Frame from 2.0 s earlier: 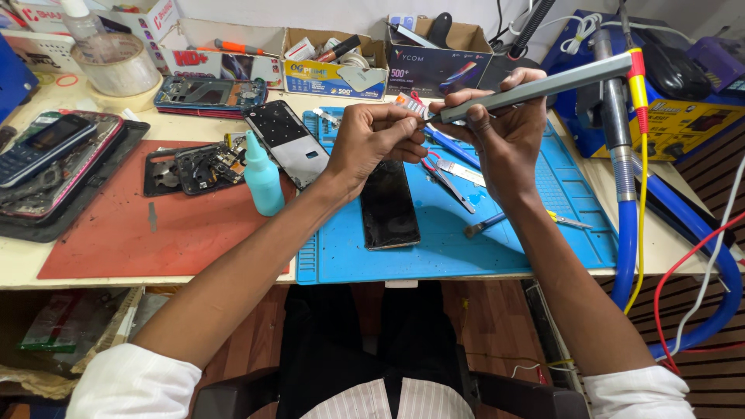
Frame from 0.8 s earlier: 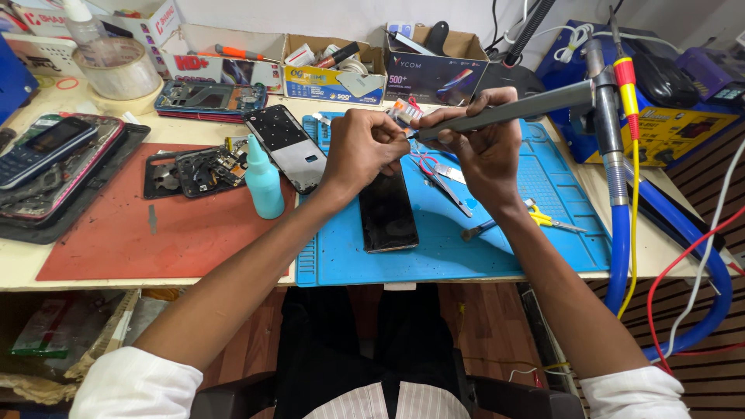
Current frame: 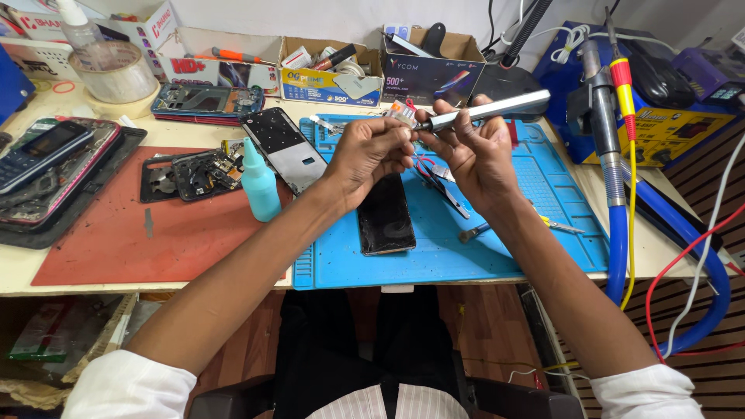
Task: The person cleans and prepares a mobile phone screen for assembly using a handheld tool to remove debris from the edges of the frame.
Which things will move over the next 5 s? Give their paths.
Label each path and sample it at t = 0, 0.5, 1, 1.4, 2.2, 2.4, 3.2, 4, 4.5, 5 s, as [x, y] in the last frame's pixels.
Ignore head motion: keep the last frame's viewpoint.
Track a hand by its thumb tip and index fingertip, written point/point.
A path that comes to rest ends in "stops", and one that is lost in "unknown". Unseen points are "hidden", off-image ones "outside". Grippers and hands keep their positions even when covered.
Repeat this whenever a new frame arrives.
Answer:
grey pen-shaped electric glue remover tool: [484, 111] [515, 103] [504, 102] [493, 105] [515, 100] [520, 107] [521, 107] [511, 108] stops
black phone screen panel: [384, 209] [384, 209] [384, 209] [385, 203] [395, 180] [393, 167] [398, 178] stops
left hand: [408, 130]/[412, 138] [419, 158]/[439, 152] [388, 161]/[359, 135] [393, 185]/[356, 149] [414, 151]/[409, 126] [407, 127]/[417, 107] [412, 123]/[416, 117] [410, 127]/[415, 117] stops
right hand: [464, 111]/[472, 103] [491, 97]/[499, 93] [473, 104]/[485, 93] [459, 112]/[472, 100] [487, 102]/[493, 92] [490, 99]/[499, 96] [483, 102]/[497, 94] [473, 103]/[484, 97] stops

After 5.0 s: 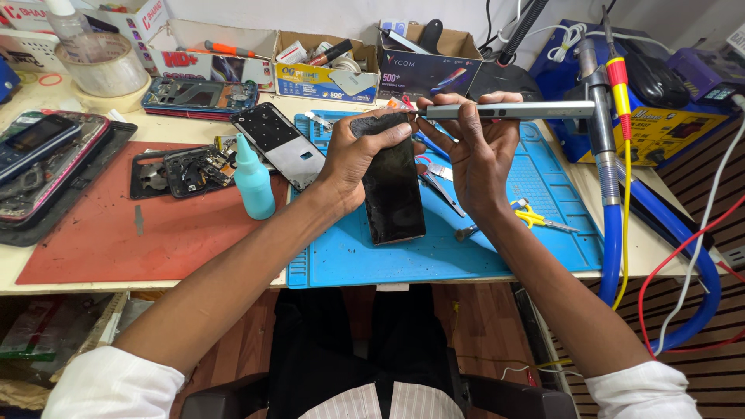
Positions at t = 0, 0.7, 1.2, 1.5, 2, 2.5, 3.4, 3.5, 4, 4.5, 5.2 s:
left hand: [407, 130]/[411, 116] [402, 125]/[409, 114] [402, 123]/[410, 116] [402, 125]/[409, 114] [403, 123]/[408, 112] [404, 133]/[407, 113] [396, 134]/[406, 115] [390, 131]/[403, 115] [387, 128]/[401, 114] [382, 125]/[398, 108] [381, 120]/[394, 106]
right hand: [469, 104]/[482, 96] [465, 105]/[481, 98] [466, 107]/[481, 99] [465, 107]/[480, 99] [463, 109]/[478, 101] [460, 108]/[477, 101] [461, 107]/[472, 104] [459, 108]/[472, 104] [459, 109]/[471, 101] [456, 111]/[468, 103] [472, 105]/[479, 92]

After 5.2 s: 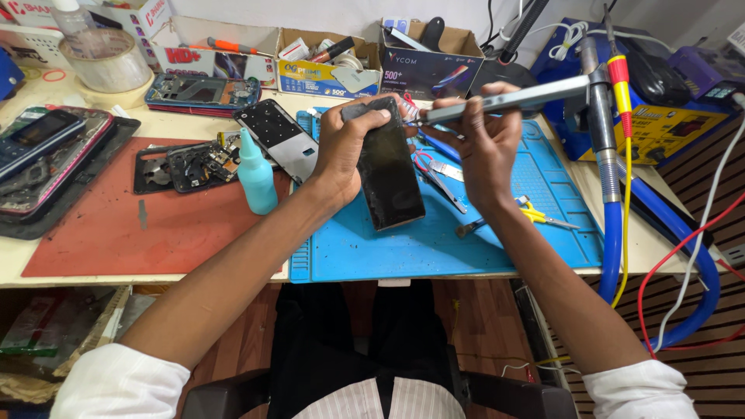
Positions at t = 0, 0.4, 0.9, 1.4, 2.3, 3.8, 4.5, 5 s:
grey pen-shaped electric glue remover tool: [506, 100] [495, 130] [505, 166] stops
black phone screen panel: [385, 165] [380, 164] [385, 167] [404, 171] [383, 176] [393, 172] [418, 123] [425, 101]
left hand: [385, 116]/[397, 102] [345, 82]/[390, 94] [341, 75]/[416, 91] [368, 85]/[418, 97] [351, 87]/[405, 108] [361, 90]/[411, 108] [383, 102]/[401, 113] [411, 149]/[414, 144]
right hand: [475, 101]/[483, 89] [481, 155]/[496, 142] [451, 130]/[462, 136] [411, 106]/[405, 130] [401, 137]/[386, 123] [410, 102]/[394, 121] [444, 99]/[431, 85] [422, 112]/[421, 89]

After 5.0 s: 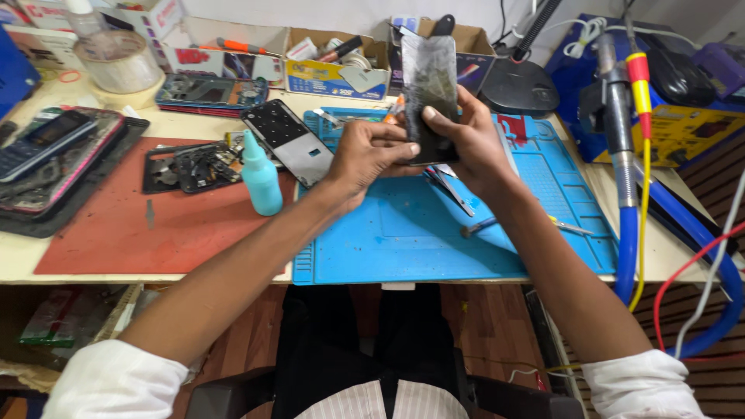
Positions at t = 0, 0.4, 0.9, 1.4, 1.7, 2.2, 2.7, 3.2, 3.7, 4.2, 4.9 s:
black phone screen panel: [430, 100] [431, 101] [432, 103] [430, 104] [445, 95] [437, 99] [444, 97] [434, 96] [447, 93] stops
left hand: [415, 149]/[418, 143] [415, 149]/[416, 145] [413, 161]/[412, 153] [417, 164]/[413, 152] [405, 145]/[419, 139] [419, 172]/[421, 160] [410, 160]/[425, 154] [415, 169]/[414, 162] [408, 154]/[422, 147] [421, 160]/[419, 155] [418, 145]/[416, 154]
right hand: [427, 111]/[426, 88] [426, 110]/[428, 88] [427, 115]/[430, 92] [425, 115]/[427, 97] [438, 103]/[439, 89] [431, 113]/[434, 93] [438, 108]/[440, 89] stops

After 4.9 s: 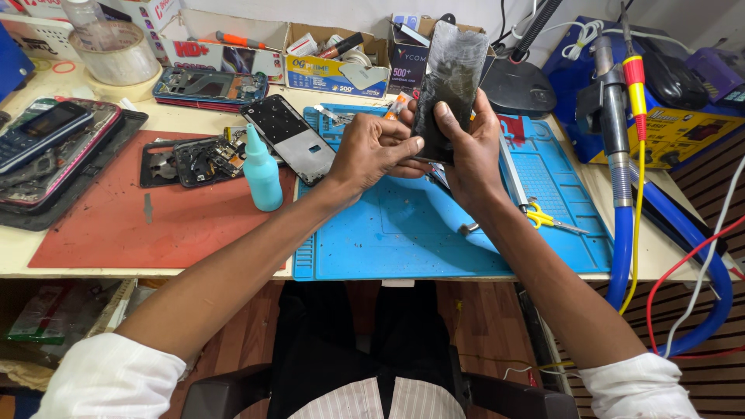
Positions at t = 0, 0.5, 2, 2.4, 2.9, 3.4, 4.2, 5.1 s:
black phone screen panel: [448, 93] [446, 94] [445, 97] [442, 99] [443, 98] [432, 102] [410, 84] [410, 85]
left hand: [421, 142]/[418, 151] [418, 131]/[421, 149] [411, 139]/[422, 152] [415, 138]/[419, 153] [416, 136]/[421, 150] [409, 147]/[422, 142] [401, 141]/[409, 123] [402, 146]/[411, 130]
right hand: [438, 103]/[442, 84] [436, 104]/[440, 85] [437, 104]/[439, 86] [436, 107]/[436, 90] [436, 107]/[436, 90] [427, 111]/[428, 93] [411, 139]/[413, 124] [411, 139]/[411, 129]

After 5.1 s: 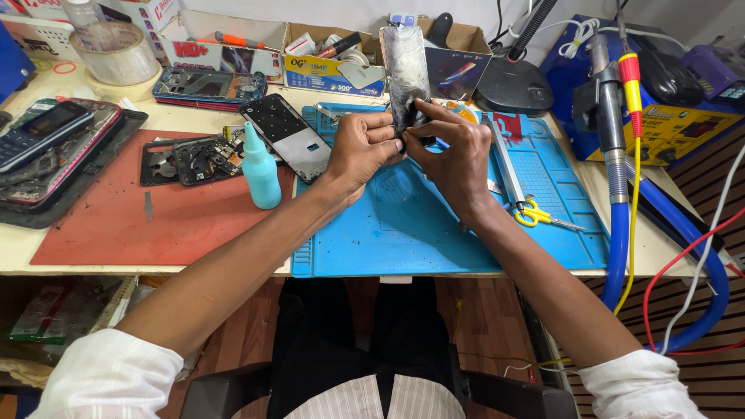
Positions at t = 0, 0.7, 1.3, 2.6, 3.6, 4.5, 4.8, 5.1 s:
grey pen-shaped electric glue remover tool: [506, 162] [506, 165] [505, 166] [459, 81] [467, 82] [487, 88] stops
black phone screen panel: [409, 84] [412, 85] [395, 148] [409, 152] [419, 149] stops
left hand: [401, 144]/[410, 129] [395, 137]/[402, 130] [377, 95]/[379, 95] [377, 112]/[376, 111] [385, 127]/[393, 114] [396, 134]/[397, 120] stops
right hand: [410, 137]/[410, 127] [455, 93]/[454, 72] [491, 150]/[512, 136] [460, 100]/[449, 89] [469, 94]/[449, 73] [460, 95]/[478, 83] [457, 98]/[476, 85] [454, 99]/[473, 85]

